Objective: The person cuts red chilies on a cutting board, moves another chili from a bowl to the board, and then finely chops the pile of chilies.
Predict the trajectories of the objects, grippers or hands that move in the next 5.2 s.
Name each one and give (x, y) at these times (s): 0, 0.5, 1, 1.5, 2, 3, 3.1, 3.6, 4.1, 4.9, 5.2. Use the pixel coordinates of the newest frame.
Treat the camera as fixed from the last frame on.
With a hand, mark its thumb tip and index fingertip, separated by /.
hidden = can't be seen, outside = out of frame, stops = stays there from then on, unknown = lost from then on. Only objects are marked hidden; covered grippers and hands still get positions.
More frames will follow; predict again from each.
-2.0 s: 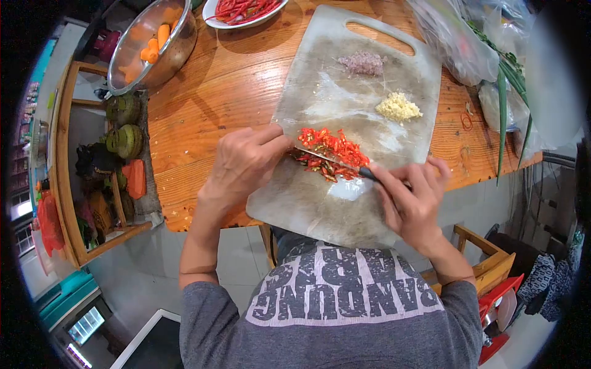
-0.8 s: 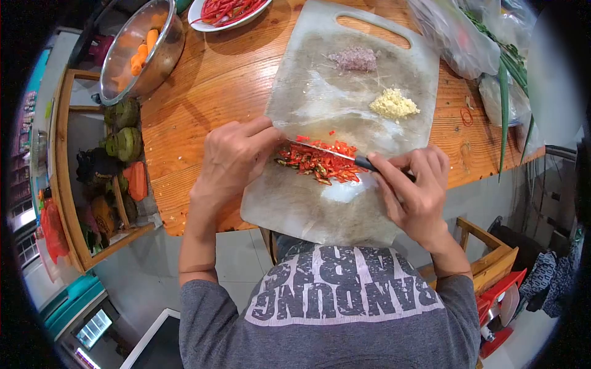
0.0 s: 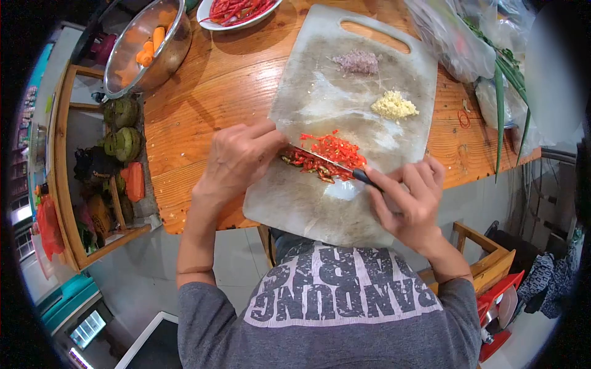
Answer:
black-handled kitchen knife: (347, 171) (348, 171) (350, 165) (349, 159) (347, 160) (349, 167) (353, 156) (350, 162) (362, 133) (354, 180) (343, 194)
left hand: (277, 144)/(279, 137) (278, 145)/(278, 141) (283, 138)/(284, 132) (277, 139)/(276, 136) (275, 144)/(274, 139) (277, 148)/(276, 142) (278, 141)/(278, 134) (279, 145)/(281, 138) (289, 123)/(290, 118) (285, 185)/(284, 180) (268, 181)/(269, 174)
right hand: (373, 184)/(369, 163) (376, 185)/(372, 167) (376, 187)/(374, 168) (377, 176)/(375, 157) (372, 175)/(370, 159) (373, 185)/(371, 166) (381, 173)/(379, 155) (373, 186)/(372, 169) (388, 151)/(386, 134) (381, 191)/(379, 175) (371, 211)/(367, 194)

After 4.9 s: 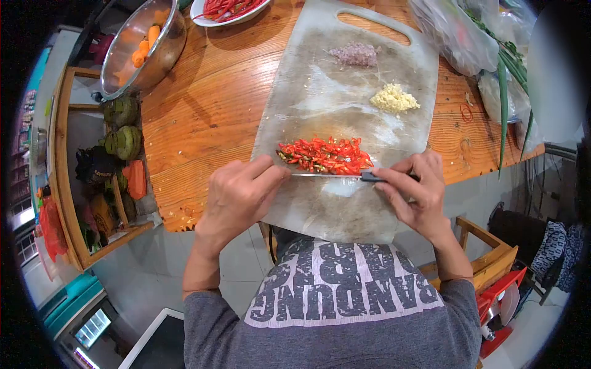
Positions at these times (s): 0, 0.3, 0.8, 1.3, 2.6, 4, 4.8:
black-handled kitchen knife: (353, 176) (341, 190) (347, 186) (388, 166) (353, 149) (353, 166) (350, 164)
left hand: (282, 182)/(280, 177) (265, 178)/(265, 171) (282, 150)/(287, 141) (324, 200)/(325, 195) (269, 138)/(271, 131) (278, 138)/(278, 133) (268, 144)/(277, 138)
right hand: (381, 187)/(378, 170) (370, 208)/(366, 191) (365, 209)/(368, 191) (417, 166)/(410, 150) (383, 167)/(380, 149) (375, 193)/(376, 170) (377, 185)/(370, 165)

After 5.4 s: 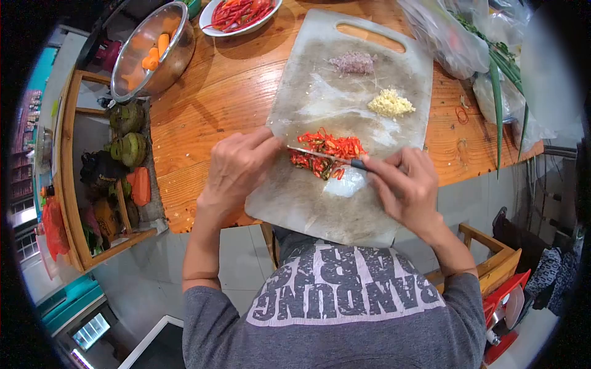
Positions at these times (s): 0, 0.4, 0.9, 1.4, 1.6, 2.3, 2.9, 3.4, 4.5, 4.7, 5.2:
black-handled kitchen knife: (345, 161) (349, 163) (345, 161) (343, 161) (348, 149) (351, 157) (349, 150) (349, 136) (344, 149) (342, 146) (343, 140)
left hand: (269, 150)/(276, 145) (271, 148)/(279, 143) (277, 139)/(285, 131) (273, 145)/(277, 139) (274, 140)/(279, 132) (275, 144)/(282, 136) (273, 142)/(275, 139) (276, 140)/(276, 136) (272, 150)/(275, 142) (272, 136)/(275, 130) (270, 153)/(268, 147)
right hand: (376, 184)/(368, 164) (381, 180)/(374, 162) (369, 180)/(364, 159) (366, 181)/(363, 163) (380, 167)/(372, 150) (383, 166)/(372, 147) (379, 165)/(368, 147) (381, 146)/(370, 131) (377, 170)/(364, 152) (370, 162)/(359, 144) (379, 146)/(363, 130)

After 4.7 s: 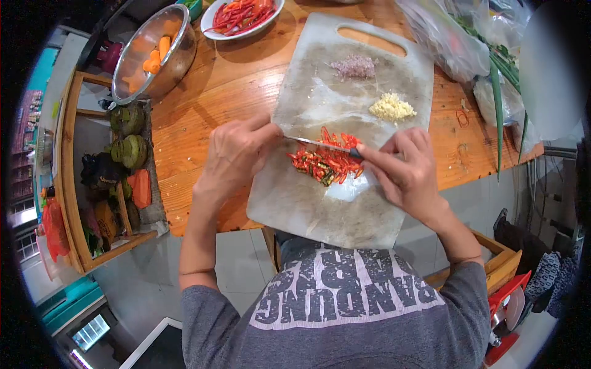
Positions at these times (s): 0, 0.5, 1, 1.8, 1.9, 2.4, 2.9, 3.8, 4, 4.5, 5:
black-handled kitchen knife: (344, 150) (345, 144) (327, 129) (346, 153) (347, 151) (348, 145) (339, 146) (352, 131) (353, 133) (347, 142) (348, 156)
left hand: (274, 140)/(276, 134) (272, 158)/(270, 151) (271, 173)/(268, 171) (276, 161)/(276, 159) (277, 157)/(277, 154) (276, 148)/(277, 144) (270, 159)/(270, 155) (279, 144)/(281, 139) (280, 141)/(284, 135) (279, 155)/(278, 149) (275, 166)/(277, 161)
right hand: (372, 167)/(360, 148) (380, 150)/(364, 135) (357, 130)/(341, 116) (380, 160)/(363, 145) (380, 161)/(364, 145) (380, 154)/(365, 138) (371, 156)/(355, 142) (384, 140)/(367, 126) (382, 143)/(367, 128) (377, 150)/(363, 135) (377, 171)/(361, 156)

